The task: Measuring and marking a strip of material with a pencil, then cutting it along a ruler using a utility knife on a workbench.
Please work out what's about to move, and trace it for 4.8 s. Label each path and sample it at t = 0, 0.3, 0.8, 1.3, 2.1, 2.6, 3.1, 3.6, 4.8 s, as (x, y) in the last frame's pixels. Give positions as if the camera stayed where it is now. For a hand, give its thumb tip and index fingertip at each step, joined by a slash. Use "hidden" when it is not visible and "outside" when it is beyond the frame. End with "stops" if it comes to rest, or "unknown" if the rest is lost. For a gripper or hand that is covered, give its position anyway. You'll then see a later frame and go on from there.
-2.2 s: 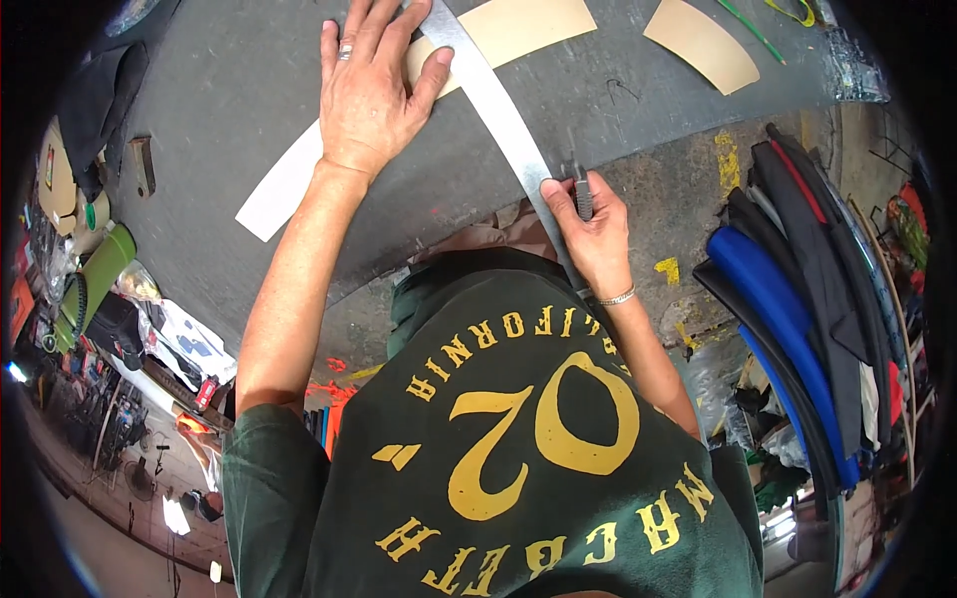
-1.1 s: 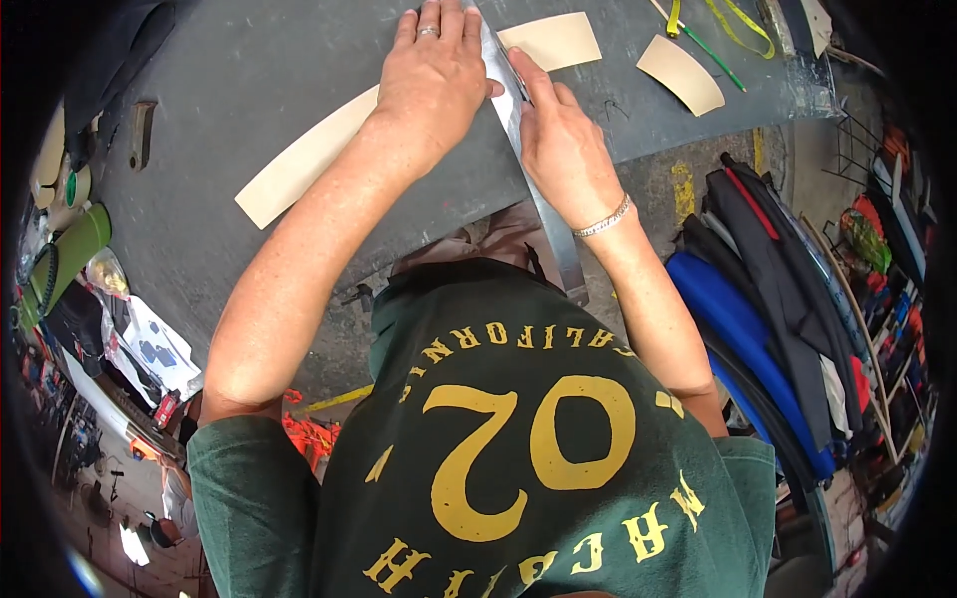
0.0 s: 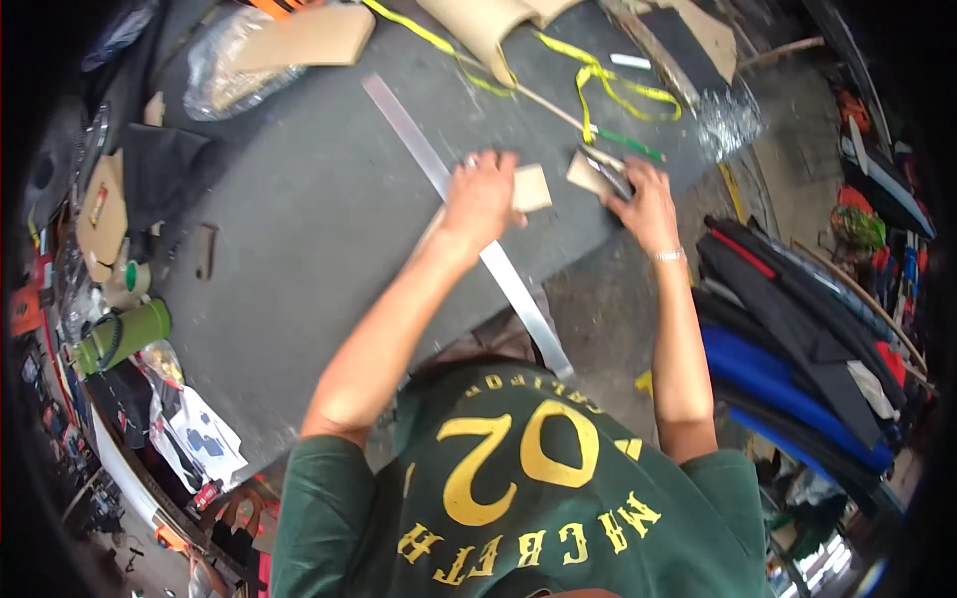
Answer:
long tan paper strip: (429, 233) (429, 233) (429, 233) (469, 249) (430, 275) (385, 266) (407, 206) (418, 219) (357, 241)
long metal ruler: (486, 247) (486, 247) (456, 196) (491, 108) (590, 116) stops
utility knife: (610, 176) (601, 188) (588, 188) (574, 189) (590, 131) stops
small tan paper offcut: (591, 172) (551, 177) hidden hidden hidden hidden hidden hidden hidden
short tan paper end piece: (531, 188) (506, 172) hidden hidden hidden hidden hidden hidden hidden
green pencil: (625, 142) (625, 142) (625, 142) (625, 142) (609, 142) (718, 146) (546, 268) (363, 267) (439, 230)
left hand: (519, 217)/(512, 165) (511, 167)/(516, 162) (409, 13)/(385, 13) (470, 306)/(444, 233) (370, 238)/(373, 210) (334, 364)/(374, 323) (304, 257)/(317, 239) (309, 241)/(307, 229) (291, 258)/(260, 249)
right hand: (611, 195)/(627, 179) (566, 189)/(577, 180) (534, 308)/(562, 298) (571, 209)/(599, 196) (638, 161)/(633, 142) (703, 173)/(705, 165) (527, 233)/(524, 211) (333, 246)/(318, 227) (408, 223)/(419, 221)

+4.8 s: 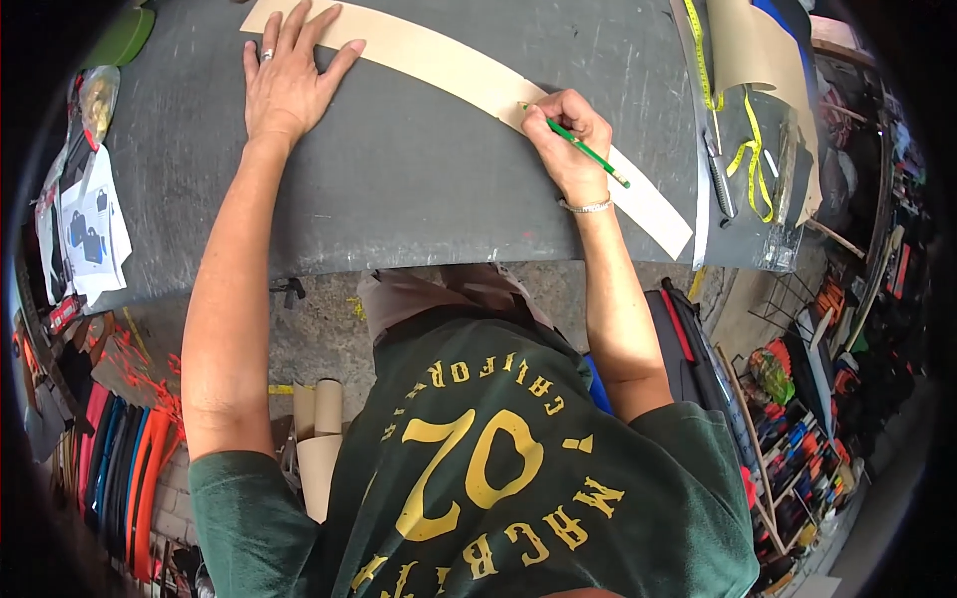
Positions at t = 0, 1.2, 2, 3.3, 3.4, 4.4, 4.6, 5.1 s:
green pencil: (580, 147) (588, 149) (590, 149) (598, 159) (596, 160) (608, 169) stops
right hand: (532, 111)/(547, 119) (541, 108)/(550, 115) (542, 111)/(559, 119) (552, 121)/(563, 129) (552, 119)/(561, 127) (566, 129)/(576, 140) stops

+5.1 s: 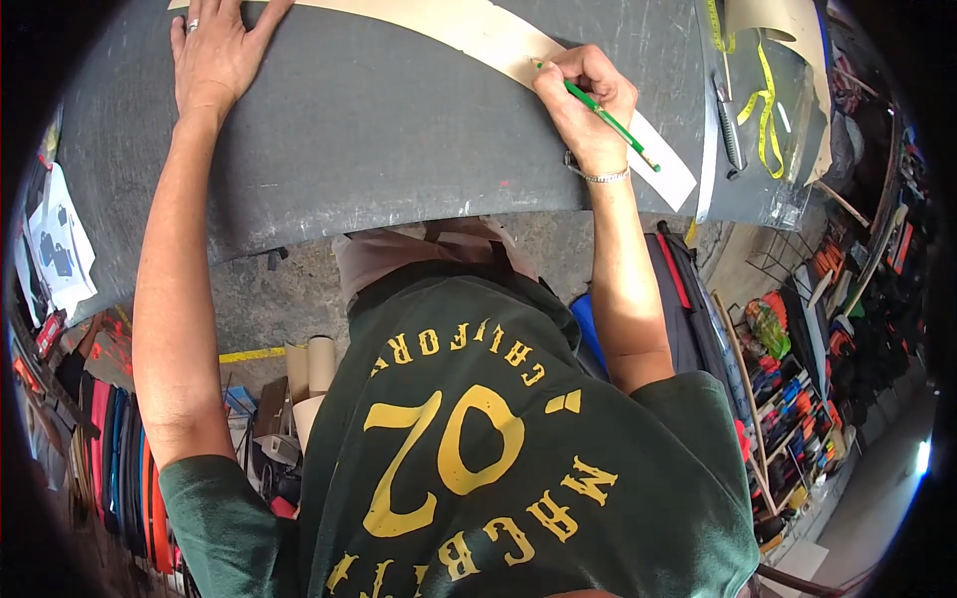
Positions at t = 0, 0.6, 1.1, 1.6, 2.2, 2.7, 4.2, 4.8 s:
green pencil: (603, 114) (606, 119) (609, 122) (609, 126) (625, 119) (625, 119) (624, 127) (630, 132)
right hand: (553, 68)/(566, 82) (559, 72)/(572, 84) (559, 74)/(573, 87) (565, 74)/(580, 88) (583, 66)/(593, 79) (582, 69)/(590, 78) (583, 75)/(591, 85) (588, 81)/(598, 93)

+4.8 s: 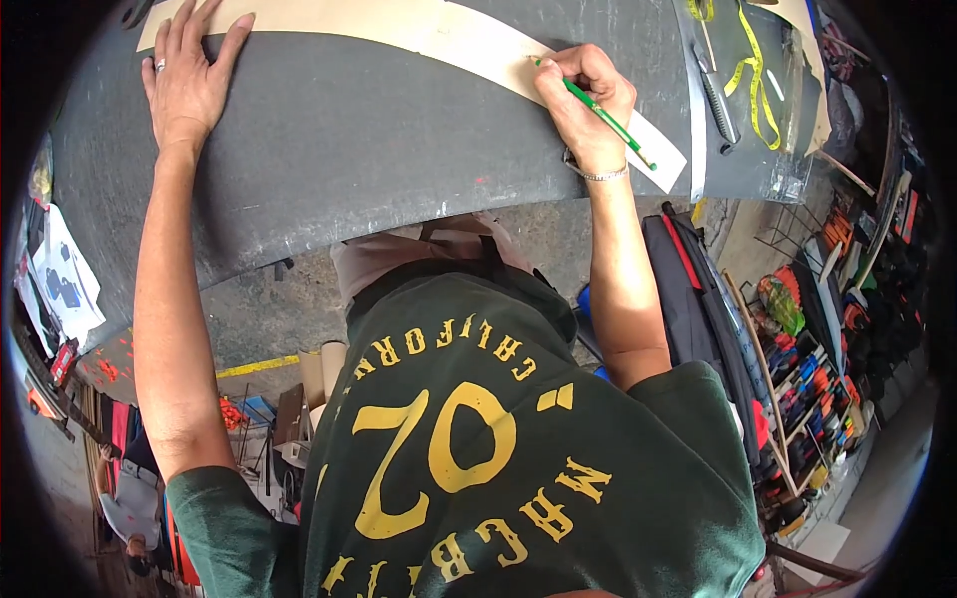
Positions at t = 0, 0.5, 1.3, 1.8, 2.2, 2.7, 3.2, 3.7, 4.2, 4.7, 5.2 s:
long tan paper strip: (434, 28) (434, 28) (434, 28) (434, 28) (434, 28) (434, 28) (434, 28) (434, 28) (434, 28) (382, 47) outside
green pencil: (601, 114) (609, 117) (614, 113) (624, 128) (637, 124) (639, 132) (630, 124) (666, 90) (671, 4) (673, 62) (673, 62)
left hand: (253, 16)/outside (252, 16)/outside (258, 18)/outside (275, 21)/outside (280, 11)/outside (279, 13)/outside (261, 19)/outside (256, 27)/outside (240, 23)/outside (275, 49)/outside unknown
right hand: (552, 67)/(564, 78) (554, 69)/(573, 82) (564, 69)/(572, 78) (579, 69)/(591, 83) (603, 68)/(613, 86) (602, 73)/(610, 91) (588, 76)/(600, 90) (614, 53)/(610, 38) (618, 10)/(628, 0) (474, 80)/(504, 25) outside

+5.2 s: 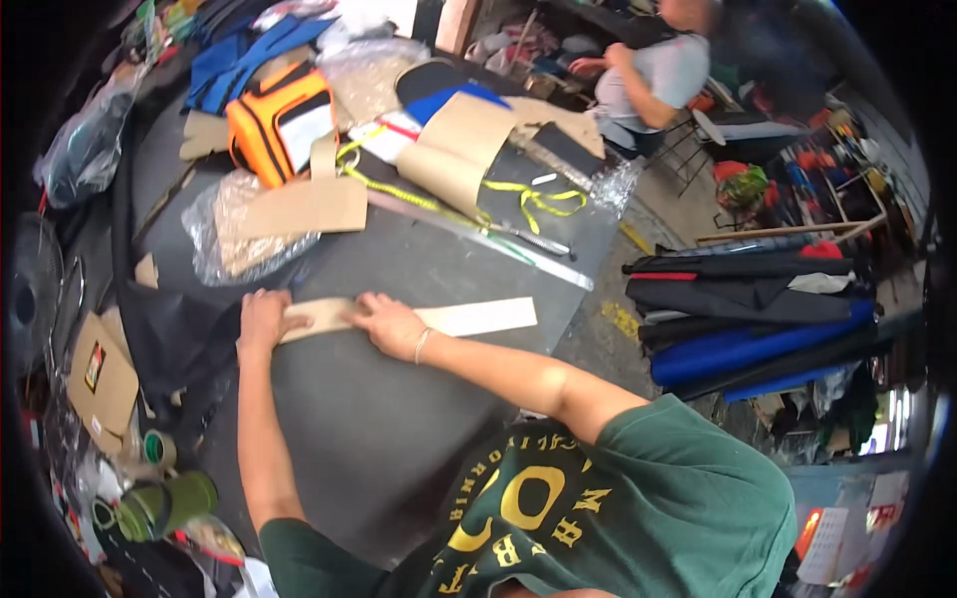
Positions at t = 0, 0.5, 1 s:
long tan paper strip: (419, 318) (376, 317) (447, 301)
dark flat metal weight: (256, 407) (256, 411) (323, 305)
left hand: (309, 326)/(291, 305) (279, 411)/(247, 399) (329, 314)/(304, 297)
right hand: (380, 334)/(355, 317) (406, 327)/(393, 308) (388, 329)/(382, 309)

